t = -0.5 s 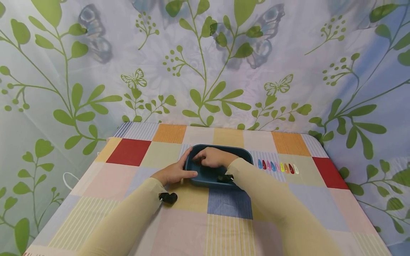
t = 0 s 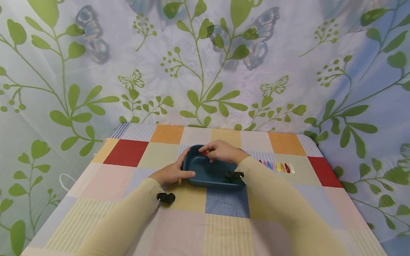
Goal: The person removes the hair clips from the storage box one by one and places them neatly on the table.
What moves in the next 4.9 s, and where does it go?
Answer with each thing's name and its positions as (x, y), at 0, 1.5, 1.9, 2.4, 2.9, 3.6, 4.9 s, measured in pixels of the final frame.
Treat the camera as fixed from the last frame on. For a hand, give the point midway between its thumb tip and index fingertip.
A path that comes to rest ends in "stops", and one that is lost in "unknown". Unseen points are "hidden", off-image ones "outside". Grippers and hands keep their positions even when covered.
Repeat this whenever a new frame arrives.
red hair clip: (207, 153) (276, 146) (292, 155) (297, 163) (296, 168) stops
right hand: (207, 154) (279, 144) (295, 153) (300, 163) (300, 168) stops

